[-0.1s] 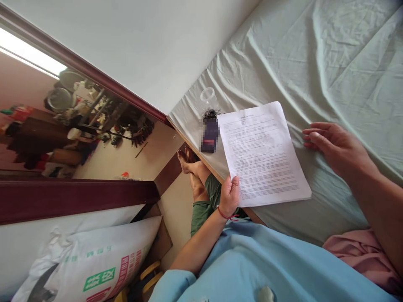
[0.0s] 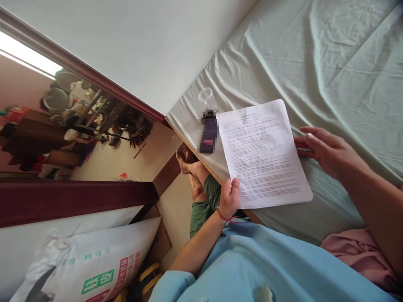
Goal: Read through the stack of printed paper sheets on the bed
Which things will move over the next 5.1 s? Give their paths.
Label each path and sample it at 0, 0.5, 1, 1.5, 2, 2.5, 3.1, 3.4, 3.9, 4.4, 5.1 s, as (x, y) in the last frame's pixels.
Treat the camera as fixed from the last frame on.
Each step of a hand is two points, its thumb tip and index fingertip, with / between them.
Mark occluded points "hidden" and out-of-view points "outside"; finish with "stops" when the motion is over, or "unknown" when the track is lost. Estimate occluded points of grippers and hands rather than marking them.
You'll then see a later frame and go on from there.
stack of printed white paper sheets: (264, 156) (278, 158) (275, 171) (269, 173) (265, 173) (272, 159) (274, 162) (274, 162) (271, 162) (272, 160) (265, 166)
left hand: (238, 178)/(245, 177) (241, 169)/(247, 166) (243, 160)/(248, 159) (236, 160)/(242, 159) (233, 160)/(240, 158) (237, 161)/(243, 163) (239, 163)/(246, 168) (240, 163)/(245, 172) (238, 164)/(243, 172) (237, 163)/(244, 167) (236, 179)/(241, 188)
right hand: (304, 135)/(297, 131) (298, 145)/(295, 141) (292, 149)/(286, 147) (287, 153)/(281, 154) (287, 154)/(284, 157) (295, 144)/(291, 145) (295, 145)/(292, 145) (296, 145)/(294, 146) (291, 149)/(290, 150) (293, 147)/(292, 146) (290, 148)/(290, 151)

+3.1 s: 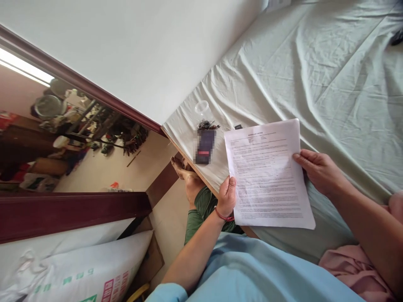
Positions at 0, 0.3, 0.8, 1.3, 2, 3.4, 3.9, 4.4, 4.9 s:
stack of printed white paper sheets: (269, 174) (268, 175) (266, 175) (266, 173) (260, 179) (263, 183) (261, 181) (264, 182) (264, 179)
left hand: (235, 176)/(242, 180) (235, 176)/(241, 184) (233, 177)/(239, 184) (233, 176)/(240, 180) (231, 192)/(237, 201) (230, 194)/(231, 200) (232, 194)/(235, 204) (235, 193)/(236, 205) (238, 187)/(243, 193)
right hand: (288, 158)/(285, 158) (289, 158)/(287, 159) (284, 162)/(284, 162) (286, 160)/(286, 159) (283, 161)/(284, 164) (286, 158)/(293, 159) stops

